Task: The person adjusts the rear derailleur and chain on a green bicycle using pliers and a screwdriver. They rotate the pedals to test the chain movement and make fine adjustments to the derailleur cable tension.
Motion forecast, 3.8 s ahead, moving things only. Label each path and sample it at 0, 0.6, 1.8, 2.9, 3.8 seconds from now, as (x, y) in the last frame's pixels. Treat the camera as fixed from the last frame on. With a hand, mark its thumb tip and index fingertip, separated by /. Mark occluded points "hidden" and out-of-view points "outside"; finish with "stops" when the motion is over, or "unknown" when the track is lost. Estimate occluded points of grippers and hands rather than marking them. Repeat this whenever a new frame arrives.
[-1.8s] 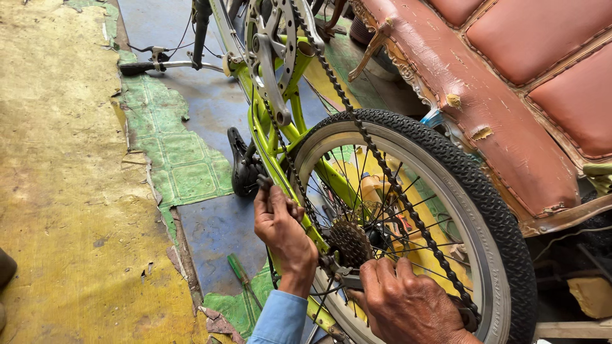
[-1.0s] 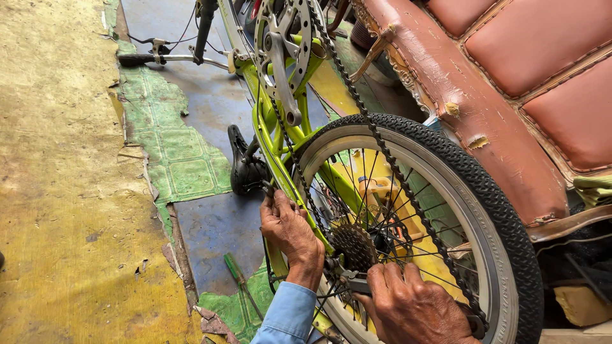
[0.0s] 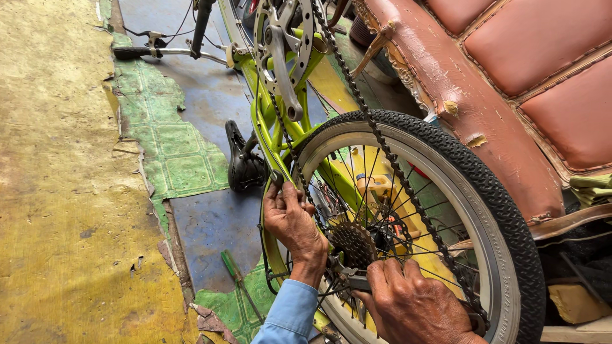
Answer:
dark metal open-ended wrench: (293, 199) (366, 206) (331, 201) (374, 255) (283, 226)
left hand: (288, 183)/(282, 174) (377, 204)/(377, 188) (343, 199)/(331, 183) (377, 249)/(379, 267) (251, 209)/(270, 219)
right hand: (366, 302)/(386, 274) (380, 298)/(389, 274) (363, 298)/(386, 275) (381, 298)/(385, 271) (367, 295)/(387, 278)

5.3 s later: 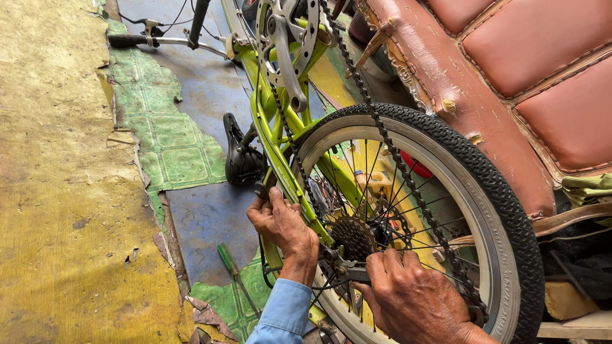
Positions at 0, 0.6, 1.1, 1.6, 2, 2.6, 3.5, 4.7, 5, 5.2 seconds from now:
dark metal open-ended wrench: (283, 211) (297, 191) (349, 212) (325, 213) (278, 212) (279, 212) (286, 226) (288, 226) (298, 192) (337, 200)
left hand: (272, 189)/(267, 194) (300, 172)/(294, 172) (369, 204)/(356, 190) (349, 198)/(348, 197) (238, 186)/(264, 195) (242, 188)/(259, 196) (256, 207)/(268, 213) (259, 205)/(270, 210) (295, 171)/(304, 174) (353, 195)/(350, 185)
right hand: (363, 292)/(384, 272) (356, 287)/(379, 262) (359, 284)/(382, 260) (357, 282)/(383, 261) (357, 286)/(377, 257) (359, 285)/(376, 257) (357, 284)/(379, 259) (362, 287)/(380, 262) (357, 285)/(377, 258) (361, 282)/(383, 259)

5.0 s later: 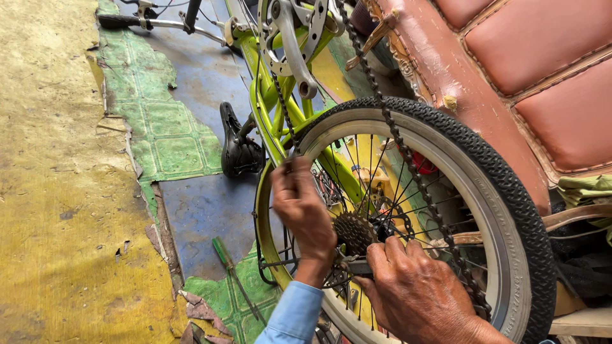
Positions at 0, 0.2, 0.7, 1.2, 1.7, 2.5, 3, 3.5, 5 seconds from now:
dark metal open-ended wrench: (300, 187) (345, 197) (376, 259) (359, 246) (278, 228) (289, 223) (296, 218) (343, 207) (299, 227)
left hand: (299, 165)/(307, 168) (363, 192)/(359, 182) (405, 271)/(390, 241) (369, 245)/(365, 235) (264, 199)/(277, 203) (273, 204)/(277, 208) (282, 199)/(288, 204) (353, 210)/(352, 202) (278, 206)/(285, 214)
right hand: (359, 286)/(381, 258) (363, 283)/(386, 260) (373, 289)/(383, 276) (367, 280)/(389, 259) (360, 282)/(388, 265) (361, 284)/(386, 266) (358, 284)/(385, 264) (365, 283)/(388, 261) (359, 282)/(385, 264)

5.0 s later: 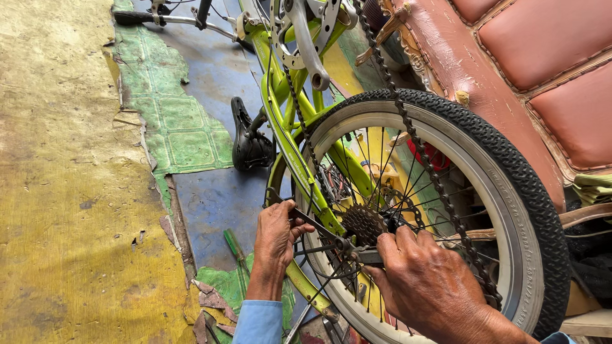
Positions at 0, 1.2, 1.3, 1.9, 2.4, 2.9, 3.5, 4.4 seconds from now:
dark metal open-ended wrench: (309, 221) (309, 191) (307, 193) (308, 206) (311, 199) (339, 195) (383, 231) (307, 220)
left hand: (289, 200)/(295, 208) (315, 180)/(318, 188) (308, 178)/(313, 184) (295, 181)/(305, 191) (302, 175)/(310, 187) (346, 176)/(343, 175) (384, 243)/(382, 228) (282, 200)/(289, 207)
right hand: (370, 274)/(396, 256) (375, 275)/(398, 255) (375, 275)/(398, 254) (372, 274)/(396, 254) (370, 274)/(401, 255) (371, 272)/(401, 254) (390, 272)/(404, 264) (366, 270)/(397, 255)

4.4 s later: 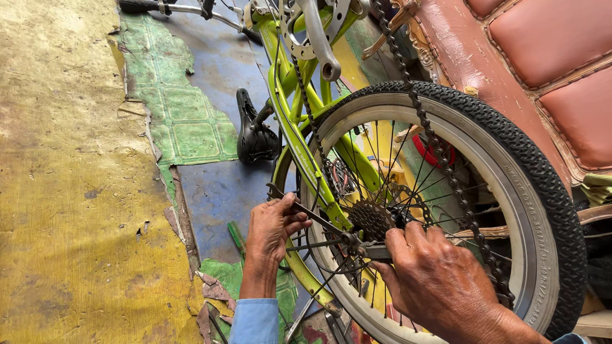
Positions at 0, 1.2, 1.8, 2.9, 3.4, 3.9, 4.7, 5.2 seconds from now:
dark metal open-ended wrench: (313, 216) (335, 197) (310, 218) (350, 202) (320, 202) (318, 206) stops
left hand: (288, 194)/(295, 202) (336, 187)/(334, 193) (286, 195)/(291, 202) (361, 200)/(354, 207) (317, 191)/(316, 205) (312, 187)/(317, 193) (309, 185)/(314, 191) (303, 182)/(308, 187)
right hand: (374, 269)/(406, 255) (379, 270)/(410, 257) (379, 271)/(410, 258) (379, 273)/(408, 256) (379, 273)/(405, 254) (378, 270)/(407, 249) (380, 264)/(404, 240) (379, 264)/(398, 237)

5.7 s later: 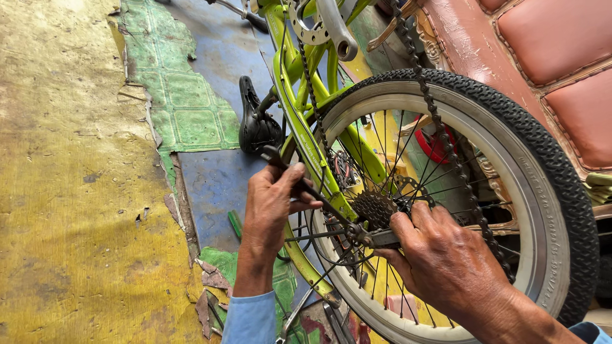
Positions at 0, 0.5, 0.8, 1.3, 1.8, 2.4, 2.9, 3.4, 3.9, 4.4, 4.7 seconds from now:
dark metal open-ended wrench: (316, 194) (317, 210) (319, 212) (321, 199) (400, 195) (322, 207) (323, 216) (326, 210) (409, 205) (324, 192) (323, 205)
left hand: (297, 166)/(303, 174) (293, 188)/(297, 195) (296, 191)/(298, 196) (308, 166)/(313, 173) (410, 194)/(406, 190) (298, 180)/(302, 187) (298, 192)/(302, 200) (302, 179)/(308, 190) (417, 216)/(408, 207) (320, 160)/(327, 171) (302, 178)/(309, 184)
right hand: (381, 254)/(406, 229) (385, 258)/(411, 233) (383, 258)/(410, 234) (384, 258)/(410, 236) (392, 253)/(407, 227) (385, 256)/(405, 230) (386, 257)/(410, 234) (383, 256)/(408, 231) (397, 259)/(410, 230) (389, 260)/(409, 234) (386, 260)/(406, 233)

